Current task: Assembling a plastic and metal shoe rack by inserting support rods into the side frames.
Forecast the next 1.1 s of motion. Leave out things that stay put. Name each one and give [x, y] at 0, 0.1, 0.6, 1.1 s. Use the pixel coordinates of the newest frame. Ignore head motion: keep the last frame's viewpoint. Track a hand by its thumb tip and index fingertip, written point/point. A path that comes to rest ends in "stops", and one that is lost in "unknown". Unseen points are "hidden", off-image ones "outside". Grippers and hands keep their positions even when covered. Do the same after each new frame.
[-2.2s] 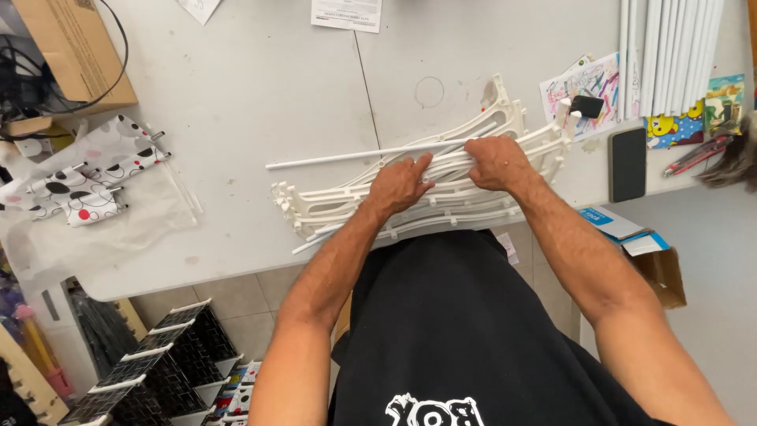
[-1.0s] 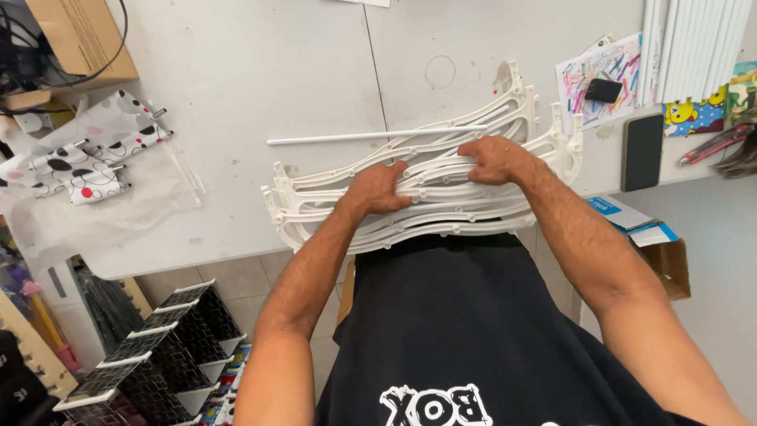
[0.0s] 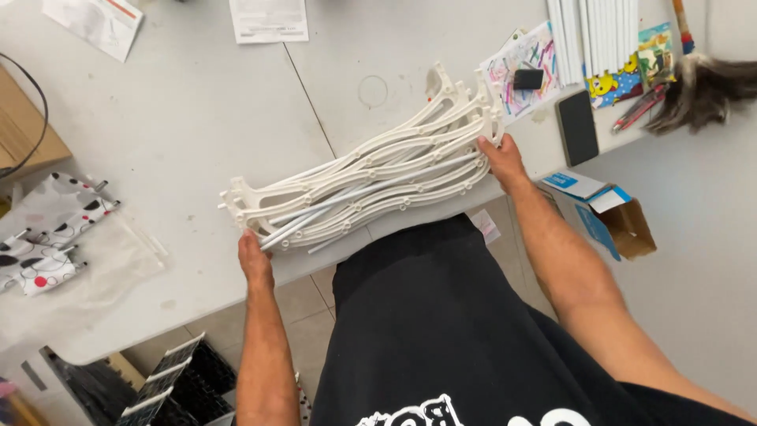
stack of white plastic side frames: [373, 178] [372, 179] [402, 141] [400, 151]
left hand: [245, 231]/[251, 231] [252, 219]/[252, 221] [282, 181]/[277, 184] [289, 201]/[271, 194]
right hand: [480, 136]/[489, 137] [479, 136]/[489, 135] [506, 123]/[519, 115] [515, 111]/[525, 100]

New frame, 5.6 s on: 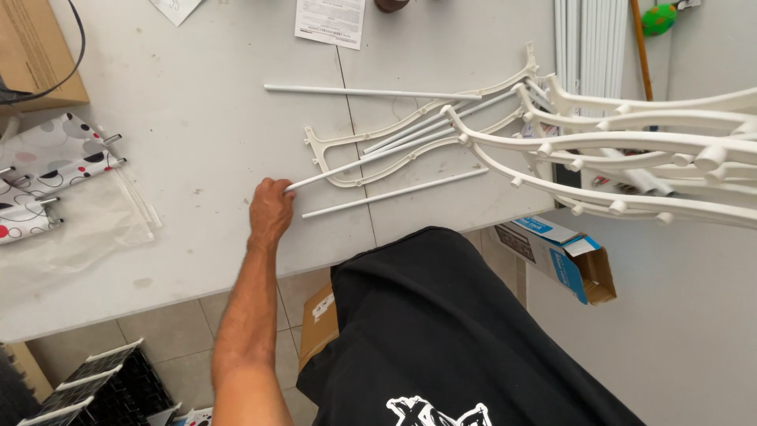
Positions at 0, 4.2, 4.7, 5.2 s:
stack of white plastic side frames: hidden [598, 225] [477, 215] [287, 209]
left hand: [291, 194]/[289, 187] [399, 205]/[430, 188] [268, 243]/[301, 218] [89, 348]/[129, 299]

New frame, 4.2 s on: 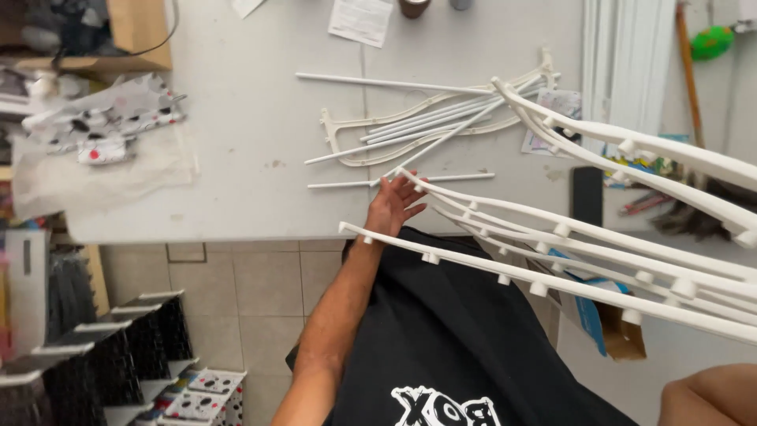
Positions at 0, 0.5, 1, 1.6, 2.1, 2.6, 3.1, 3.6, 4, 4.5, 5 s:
stack of white plastic side frames: [580, 231] [450, 199] [278, 160] [185, 206] [158, 163] [139, 158] stops
white metal rod: [400, 181] [400, 181] [400, 181] [400, 181] [400, 181] [400, 181] [400, 181] [400, 181] [400, 181] [400, 181] [408, 165]
left hand: [378, 177]/[415, 170] [262, 191]/[294, 176] [111, 238]/[147, 207] [33, 249]/[67, 241] [36, 161]/[49, 166] [124, 181]/[121, 167] [201, 164]/[205, 153] [293, 187]/[299, 177] [382, 170]/[382, 170] [410, 126]/[417, 119] [412, 129]/[416, 116]

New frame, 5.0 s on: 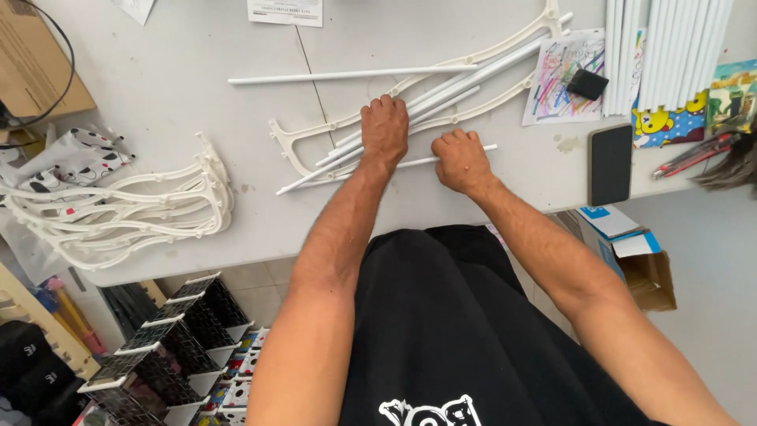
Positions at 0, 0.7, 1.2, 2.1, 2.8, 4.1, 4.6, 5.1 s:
bundle of white metal rods: [414, 112] [420, 123] [407, 160] [238, 200] [205, 244] [567, 34] [563, 9] [563, 9]
white metal rod: [352, 75] [352, 75] [352, 75] [296, 121] hidden hidden hidden hidden
white metal rod: [396, 166] [420, 159] hidden hidden hidden hidden hidden hidden
left hand: [393, 125]/[394, 107] [396, 144]/[395, 141] [376, 212]/[363, 210] [301, 233]/[290, 225] [244, 246]/[234, 233] [439, 234]/[429, 207] [416, 194]/[399, 170] [402, 193]/[396, 157]
right hand: [443, 160]/[440, 156] [467, 150]/[464, 147] [436, 148]/[442, 132] [404, 165]/[411, 155] [250, 309]/[245, 296] [522, 115]/[545, 102] [550, 129]/[572, 115] [548, 131]/[552, 127]

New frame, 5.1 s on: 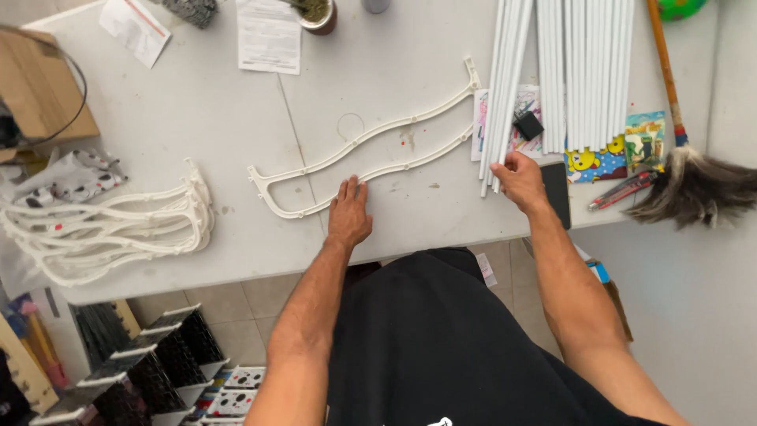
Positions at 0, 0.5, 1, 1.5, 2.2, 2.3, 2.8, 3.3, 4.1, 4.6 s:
single white plastic side frame: [367, 154] [349, 181] [269, 242] [193, 288] [253, 225] [257, 222] [269, 215] [286, 213] [317, 206] [335, 199]
white metal rod: [506, 106] [531, 289] [299, 286] [187, 313] [131, 294] [131, 292] [139, 291] [108, 291] [170, 247] [174, 244]
left hand: [368, 218]/[363, 186] [320, 223]/[320, 222] [283, 236]/[285, 235] [274, 233]/[268, 225] [297, 199]/[292, 196] [297, 199]/[292, 198] [292, 201]/[285, 200] [289, 198]/[281, 198] [290, 200]/[285, 194] [272, 264]/[270, 259]
right hand: [493, 167]/[497, 165] [426, 216]/[428, 212] [309, 270]/[314, 274] [199, 292]/[223, 301] [147, 268]/[179, 290] [148, 271]/[181, 293] [156, 271]/[186, 290] [117, 308]/[165, 312] [198, 268]/[209, 234] [479, 183]/[487, 177]

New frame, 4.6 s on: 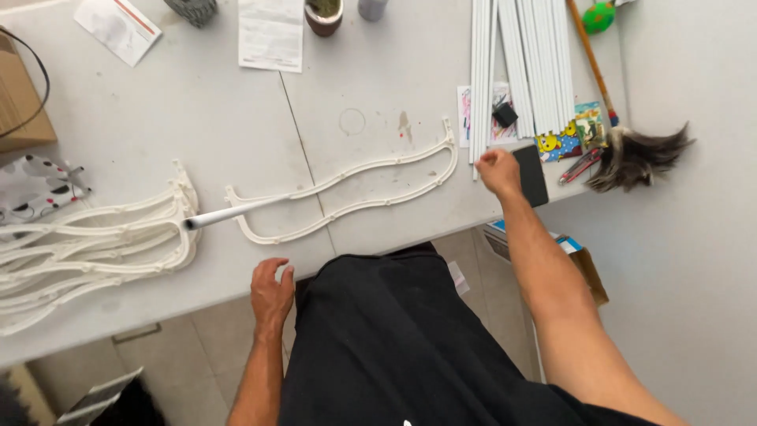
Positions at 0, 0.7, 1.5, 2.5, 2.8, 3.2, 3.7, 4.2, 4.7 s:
white metal rod: hidden [516, 67] [361, 325] [185, 362] [194, 324] [214, 313] [228, 298] stops
white metal rod: hidden hidden hidden hidden hidden hidden hidden [482, 73] [517, 75]
left hand: [289, 268]/[287, 263] [338, 288]/[331, 279] [290, 270]/[285, 261] [288, 226]/[292, 233] [285, 227]/[290, 234] [280, 231]/[282, 234] [274, 259]/[270, 244] [309, 328]/[302, 321] [313, 307]/[310, 300]
right hand: [477, 165]/[482, 160] [481, 153]/[480, 139] [359, 265]/[359, 271] [225, 299]/[252, 320] [228, 273]/[254, 293] [255, 285]/[254, 248] [438, 223]/[439, 214] [458, 107]/[467, 110] [516, 72]/[519, 71]

